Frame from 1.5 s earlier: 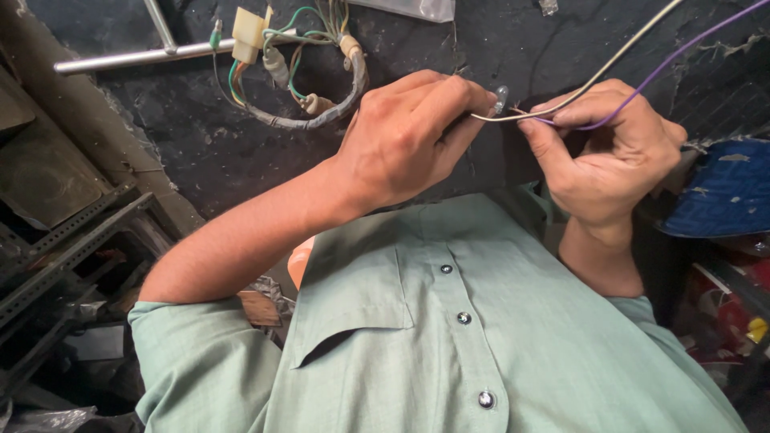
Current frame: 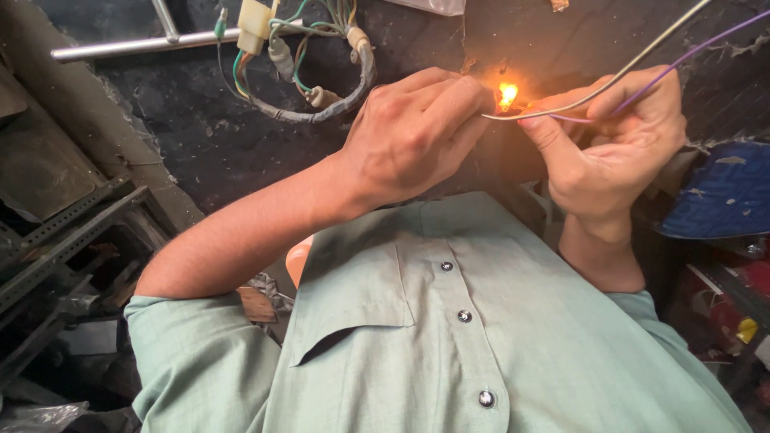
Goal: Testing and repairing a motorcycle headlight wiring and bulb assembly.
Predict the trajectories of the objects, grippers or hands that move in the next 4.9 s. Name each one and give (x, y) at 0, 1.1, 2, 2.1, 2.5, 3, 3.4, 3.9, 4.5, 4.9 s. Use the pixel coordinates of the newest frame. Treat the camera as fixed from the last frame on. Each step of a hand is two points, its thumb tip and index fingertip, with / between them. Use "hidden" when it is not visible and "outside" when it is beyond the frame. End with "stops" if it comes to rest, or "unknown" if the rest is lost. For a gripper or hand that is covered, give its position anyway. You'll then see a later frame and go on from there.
wiring harness with cream connector: (332, 112) (332, 112) (332, 112) (332, 112) (332, 112) (287, 72) (247, 37) (381, 73) (400, 90) (399, 85)
white test wire: (614, 79) (610, 60) (642, 103) (643, 118) (648, 55) outside stops
purple test wire: (659, 77) outside stops
small clear wedge bulb: (507, 95) outside stops
left hand: (482, 114)/(483, 100) (483, 114)/(479, 83) (481, 150)/(494, 121) (481, 155)/(501, 122) (485, 166)/(474, 154) (274, 194)/(280, 169) (209, 100)/(223, 79) (353, 132)/(352, 100) (353, 122)/(344, 110) (366, 119)/(363, 94)
right hand: (534, 112)/(595, 107) (591, 127)/(632, 120) (613, 37)/(620, 14) (602, 70)/(617, 53) (524, 90)/(548, 81) (518, 117)/(547, 108) (424, 145)/(437, 140) (388, 144)/(403, 128) (394, 127)/(399, 115) (403, 125)/(410, 117)

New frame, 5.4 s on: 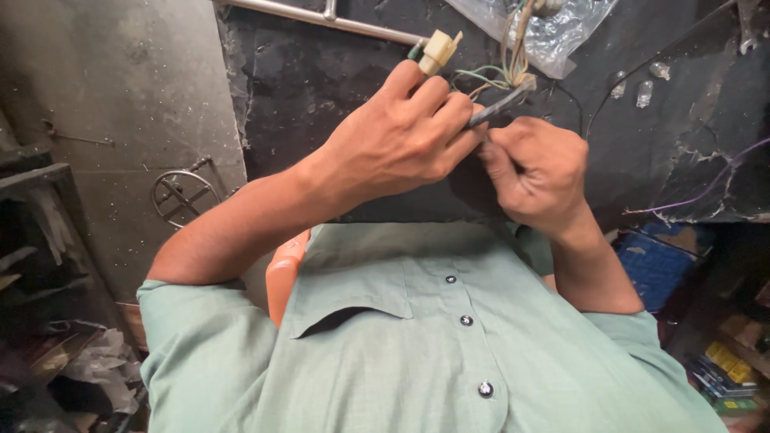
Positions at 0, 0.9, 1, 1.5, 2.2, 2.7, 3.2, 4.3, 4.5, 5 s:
wiring harness with cream connector: (491, 111) (492, 106) (490, 104) (497, 110) (482, 98) (473, 97) (441, 122) stops
white test wire: (656, 57) (656, 57) (656, 57) (656, 57) (656, 57) (656, 57) (656, 57) (656, 57) (682, 158) (661, 169)
small clear wedge bulb: hidden hidden hidden hidden (515, 143) (554, 154) (609, 187) (541, 127) stops
left hand: (454, 131)/(455, 114) (467, 128)/(467, 107) (465, 135)/(475, 108) (473, 164)/(483, 143) (458, 158)/(471, 135) (487, 175)/(482, 116) (433, 114)/(418, 143) (523, 222)/(510, 182) (527, 205)/(540, 176) (507, 175)/(517, 160)
right hand: (480, 143)/(485, 143) (495, 142)/(502, 132) (491, 138)/(505, 133) (516, 145)/(484, 150) (529, 142)/(512, 150) (577, 163)/(525, 163) (585, 201)/(606, 180) (552, 176)/(562, 176) (519, 208)/(534, 195) (529, 144)/(526, 130)

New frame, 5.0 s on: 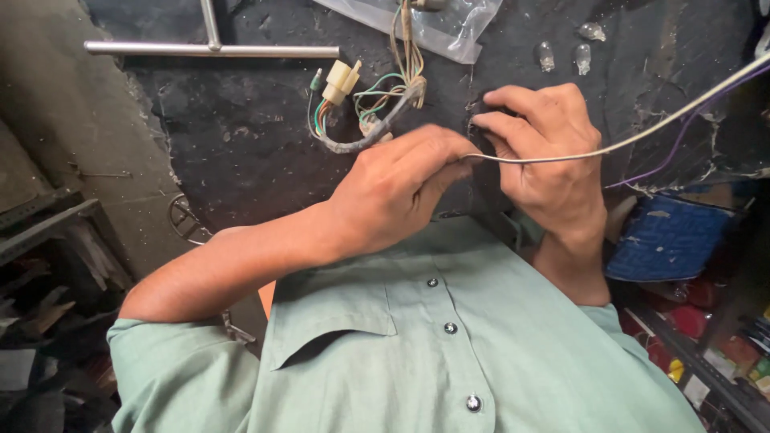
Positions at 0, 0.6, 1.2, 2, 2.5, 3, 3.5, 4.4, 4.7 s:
white test wire: (620, 146) (613, 145) (611, 146) (589, 127) (578, 125) (589, 131) (595, 132) (597, 137) (597, 146)
purple test wire: (682, 130) (682, 130) (670, 132) (683, 131) (681, 124) (645, 119) (599, 98) (620, 108) (621, 111)
left hand: (466, 169)/(471, 153) (465, 149)/(489, 132) (465, 142)/(494, 123) (467, 134)/(491, 119) (460, 125)/(484, 112) (461, 127)/(488, 110) (461, 123)/(485, 107) (470, 130)/(490, 113) (458, 131)/(487, 115)
right hand: (495, 128)/(486, 115) (637, 177)/(650, 165) (616, 166)/(629, 166) (604, 184)/(626, 178) (599, 175)/(620, 168) (565, 153)/(584, 153) (528, 115)/(546, 110) (547, 117)/(565, 117) (542, 123)/(560, 125)

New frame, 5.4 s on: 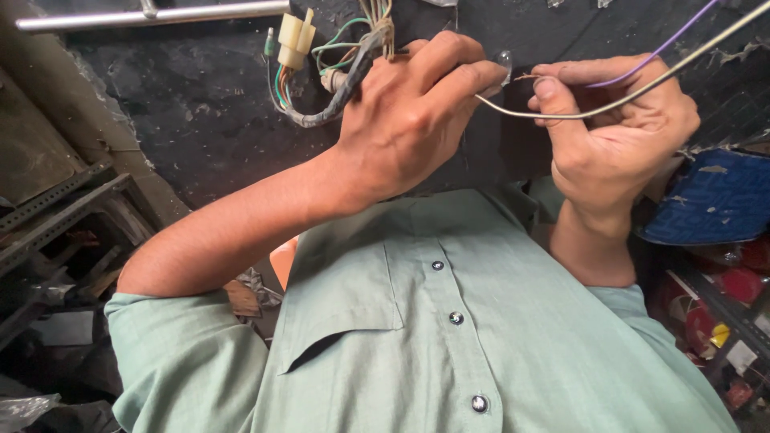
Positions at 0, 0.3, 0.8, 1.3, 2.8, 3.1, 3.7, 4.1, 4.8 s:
wiring harness with cream connector: (339, 102) (339, 102) (339, 102) (339, 102) (339, 102) (339, 102) (339, 102) (408, 83) (427, 112)
white test wire: (632, 97) (626, 102) (629, 113) (630, 122) (652, 194) (662, 201) (586, 14) stops
purple test wire: (656, 53) (651, 60) (653, 59) (653, 57) (741, 144) stops
small clear wedge bulb: (504, 65) (501, 68) (504, 68) (505, 69) (495, 72) (499, 77) (537, 58) stops
left hand: (469, 89)/(489, 75) (466, 93)/(491, 76) (467, 95)/(491, 76) (467, 94)/(491, 76) (481, 183)/(513, 169) (485, 217)/(534, 192) (357, 180)/(364, 132) (345, 106)/(345, 95) (394, 178)/(384, 132)
right hand: (547, 74)/(567, 78) (548, 79)/(564, 82) (543, 75)/(560, 79) (544, 73)/(566, 80) (751, 84)/(752, 129) (522, 93)/(536, 75) (652, 82)/(660, 83) (480, 150)/(492, 144) (414, 155)/(430, 136)

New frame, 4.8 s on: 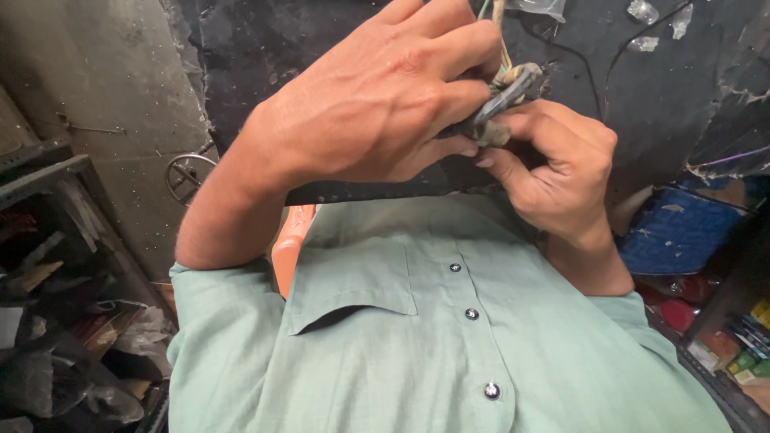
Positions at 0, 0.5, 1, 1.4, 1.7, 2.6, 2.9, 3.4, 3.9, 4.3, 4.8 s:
wiring harness with cream connector: (499, 101) (506, 118) (499, 100) (493, 75) (481, 98) (420, 88) stops
white test wire: (644, 30) (644, 30) (644, 30) (644, 30) (644, 30) (644, 30) (580, 26) (535, 101) (579, 62) (559, 76) (668, 117)
small clear wedge bulb: hidden hidden (495, 127) (529, 132) (550, 135) (610, 145) (559, 134) (549, 105) stops
left hand: (460, 156)/(462, 111) (457, 152)/(452, 133) (471, 141)/(454, 103) (433, 90)/(457, 62) (458, 133)/(520, 6) (583, 102)/(526, 111) (552, 90)/(529, 85) (504, 143)/(532, 109) (514, 122)/(534, 95) (522, 125)/(525, 100) (535, 114)/(548, 103)
right hand: (469, 143)/(490, 127) (482, 139)/(487, 126) (488, 118)/(502, 109) (509, 135)/(525, 117) (548, 212)/(555, 200) (614, 141)/(624, 133) (564, 135)/(577, 121) (581, 133)/(599, 123) (669, 165)/(710, 169) (575, 124)/(589, 130) (615, 168)/(640, 163)

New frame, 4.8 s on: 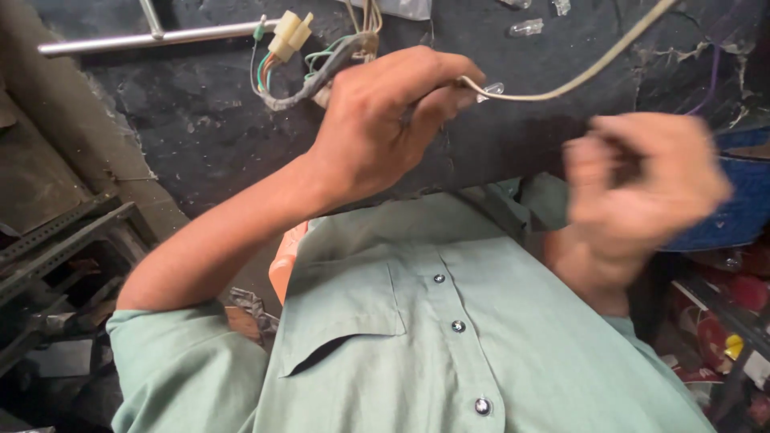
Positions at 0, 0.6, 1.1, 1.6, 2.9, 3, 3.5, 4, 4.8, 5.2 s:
white test wire: (577, 82) (541, 83) (545, 83) (552, 86) (579, 109) (579, 107) (574, 107) (573, 100) (558, 83) (557, 83)
purple test wire: (715, 75) (715, 75) (642, 132) (642, 162) (565, 108) (559, 111) (538, 124) (542, 115) (683, 128) (726, 87)
small clear wedge bulb: (491, 91) (476, 100) (474, 101) (476, 105) (489, 93) (488, 93) (489, 97) (487, 97) (484, 109) (484, 109)
left hand: (462, 99)/(469, 85) (457, 103)/(452, 87) (463, 101)/(458, 81) (458, 104)/(455, 89) (461, 108)/(471, 93) (463, 110)/(469, 93) (466, 112)/(466, 97) (467, 111)/(463, 97) (454, 105)/(462, 85) (455, 114)/(467, 86)
right hand: (576, 138)/(604, 128) (630, 174)/(656, 167) (641, 153)/(661, 139) (632, 143)/(658, 147) (519, 128)/(542, 131) (509, 126)/(533, 129) (492, 123)/(512, 129) (487, 118)/(504, 127) (665, 134)/(695, 105) (626, 142)/(645, 132)

